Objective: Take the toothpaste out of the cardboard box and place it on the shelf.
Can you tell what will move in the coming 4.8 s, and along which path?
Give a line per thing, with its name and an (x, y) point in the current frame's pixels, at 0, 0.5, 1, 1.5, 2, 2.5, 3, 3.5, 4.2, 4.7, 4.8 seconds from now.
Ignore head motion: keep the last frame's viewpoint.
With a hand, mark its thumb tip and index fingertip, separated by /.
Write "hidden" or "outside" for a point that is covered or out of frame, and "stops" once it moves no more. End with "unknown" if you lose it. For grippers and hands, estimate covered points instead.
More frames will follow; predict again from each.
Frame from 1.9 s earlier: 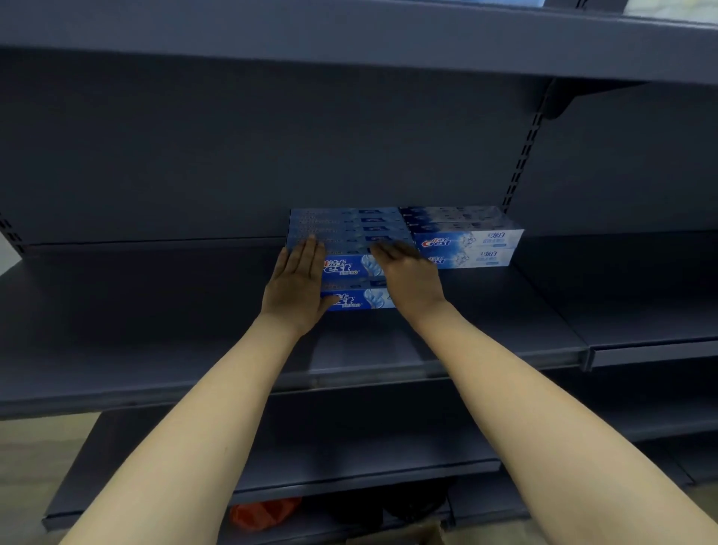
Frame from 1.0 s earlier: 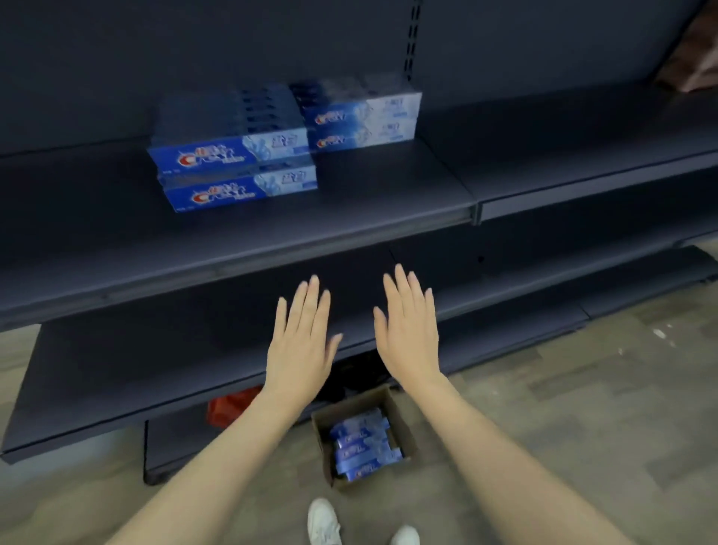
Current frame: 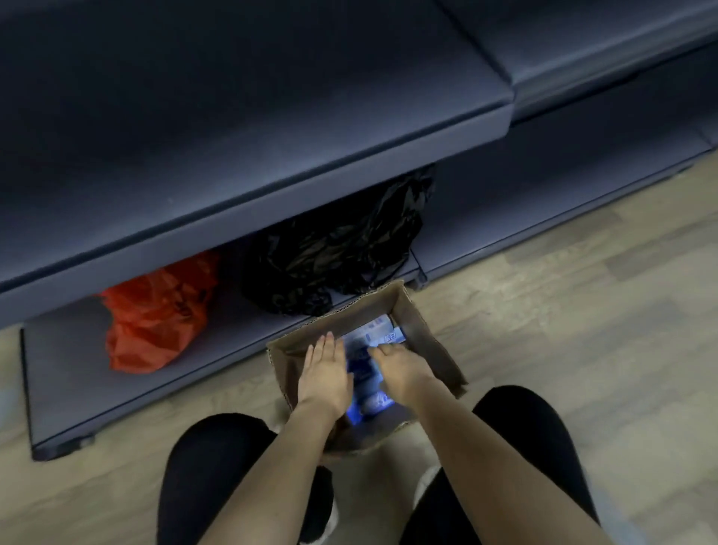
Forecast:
white and blue toothpaste box: (366, 334) (366, 334) (364, 334) (371, 345) (370, 349) (361, 348) hidden hidden hidden hidden hidden
blue Crest toothpaste box: hidden (357, 390) (362, 388) (371, 385) (373, 384) (370, 366) (407, 369) hidden hidden hidden hidden
left hand: (347, 363)/(334, 326) (353, 360)/(343, 332) (346, 360)/(347, 338) (345, 364)/(346, 338) (343, 366)/(346, 353) (337, 359)/(344, 334) (264, 469)/(288, 348) unknown
right hand: (383, 378)/(371, 346) (378, 383)/(364, 358) (387, 376)/(390, 364) (397, 369)/(403, 359) (394, 367)/(398, 358) (396, 354)/(391, 348) (575, 463)/(516, 388) unknown

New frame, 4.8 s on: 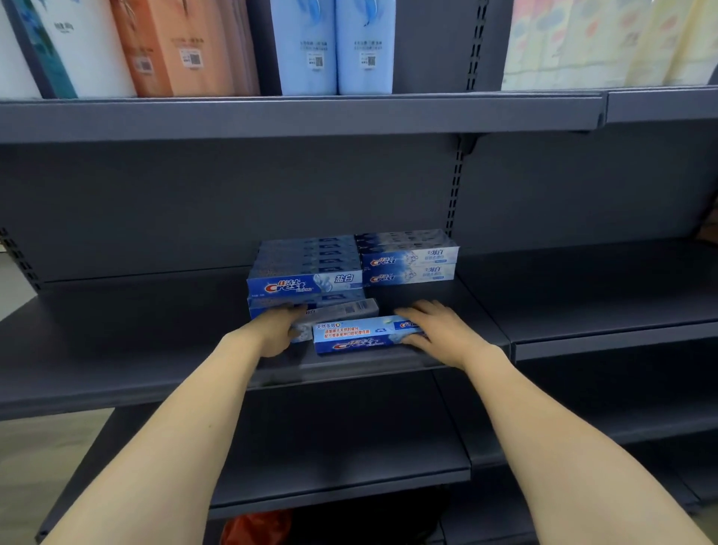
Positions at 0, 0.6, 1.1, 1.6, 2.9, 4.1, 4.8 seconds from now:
white and blue toothpaste box: (328, 316) (333, 312) (303, 324) (303, 324) (303, 324) (313, 337) (324, 334)
blue Crest toothpaste box: (368, 334) (376, 333) (374, 333) (346, 300) (314, 291) (308, 292) (308, 292)
left hand: (298, 326)/(305, 298) (329, 298)/(325, 297) (369, 341)/(359, 306) (342, 294)/(330, 282) (298, 286)/(298, 272) (271, 361)/(281, 337) (307, 346)/(304, 326)
right hand: (401, 334)/(393, 305) (406, 304)/(406, 297) (399, 330)/(389, 307) (373, 298)/(370, 271) (342, 292)/(335, 264) (378, 351)/(362, 327) (343, 336)/(353, 318)

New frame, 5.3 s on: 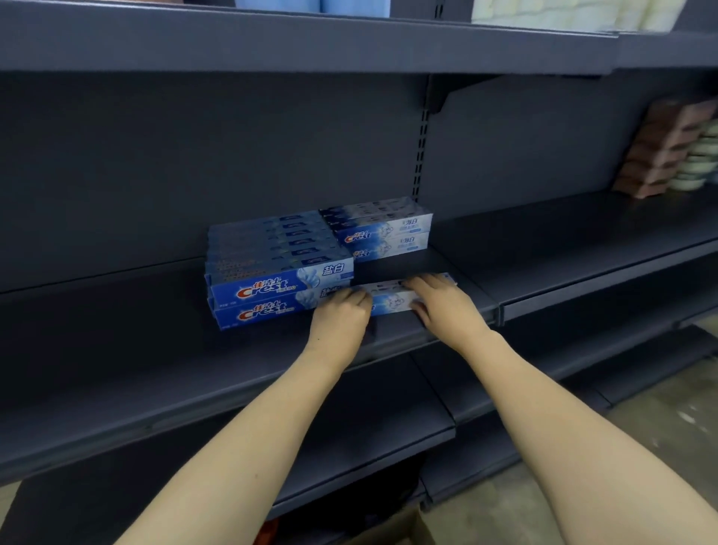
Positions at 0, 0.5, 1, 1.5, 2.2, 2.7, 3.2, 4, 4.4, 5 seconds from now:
white and blue toothpaste box: (389, 298) (410, 282) (394, 263) (389, 253) (393, 257) stops
left hand: (345, 340)/(359, 317) (381, 324)/(390, 301) (367, 311)/(372, 284) (363, 295)/(364, 277) (437, 326)/(396, 305) (419, 531)/(382, 505) outside outside outside outside
right hand: (417, 303)/(407, 284) (441, 303)/(428, 278) (422, 276)/(410, 258) (419, 277)/(404, 257) (439, 296)/(432, 287) (456, 527)/(447, 494) outside outside outside outside

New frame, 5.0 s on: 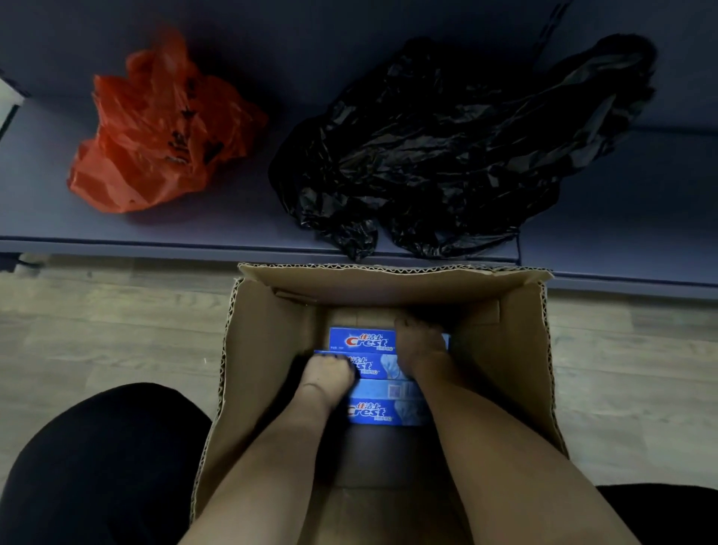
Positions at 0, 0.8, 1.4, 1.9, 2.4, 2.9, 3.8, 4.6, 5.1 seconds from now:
blue Crest toothpaste box: (368, 366) (371, 383) hidden hidden hidden hidden hidden hidden hidden
blue Crest toothpaste box: (387, 340) (383, 313) hidden hidden hidden hidden hidden hidden hidden
left hand: (341, 367)/(344, 358) (337, 355)/(357, 328) unknown
right hand: (404, 346)/(401, 315) (431, 336)/(424, 303) unknown

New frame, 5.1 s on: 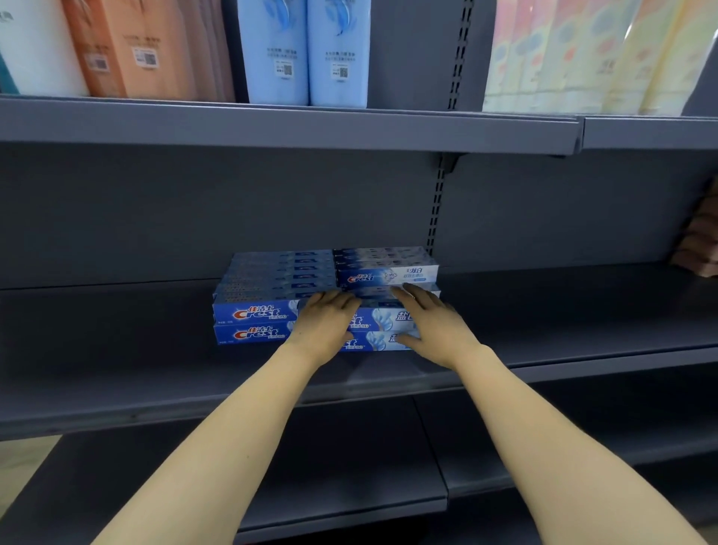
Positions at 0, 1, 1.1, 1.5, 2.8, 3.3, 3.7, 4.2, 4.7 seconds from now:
blue Crest toothpaste box: (366, 316) (327, 322) (320, 323) (298, 326) (287, 322) stops
blue Crest toothpaste box: (370, 340) (334, 343) (326, 344) (304, 346) (292, 344) stops
left hand: (355, 321)/(362, 285) (307, 358)/(308, 320) (298, 360)/(299, 322) (282, 357)/(282, 318) (267, 351)/(267, 315) (271, 337)/(269, 303) (277, 331)/(274, 293) (273, 328)/(272, 290) (269, 330)/(271, 292)
right hand: (395, 333)/(393, 284) (359, 335)/(349, 295) (351, 337)/(342, 297) (329, 353)/(327, 296) (315, 360)/(323, 296) (314, 355)/(320, 298) (310, 340)/(314, 287) (321, 368)/(324, 309) (311, 336)/(316, 283)

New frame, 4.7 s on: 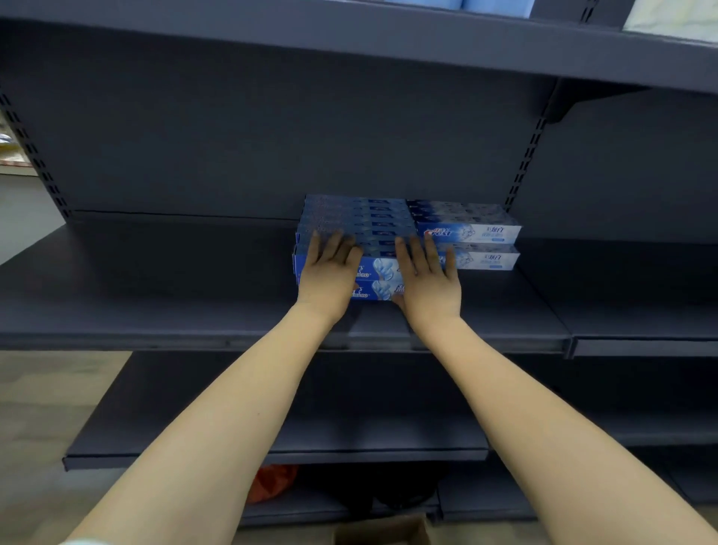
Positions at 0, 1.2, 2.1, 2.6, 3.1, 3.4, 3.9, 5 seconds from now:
blue Crest toothpaste box: hidden outside outside outside outside outside (379, 470) (340, 297)
blue Crest toothpaste box: hidden outside outside outside outside outside (424, 537) (455, 323)
left hand: (351, 276)/(356, 237) outside outside outside outside outside/(372, 541) (345, 485)/(358, 459) (297, 349)/(310, 293)
right hand: (393, 286)/(404, 232) outside outside outside outside outside (456, 532)/(447, 518) (477, 319)/(467, 288)

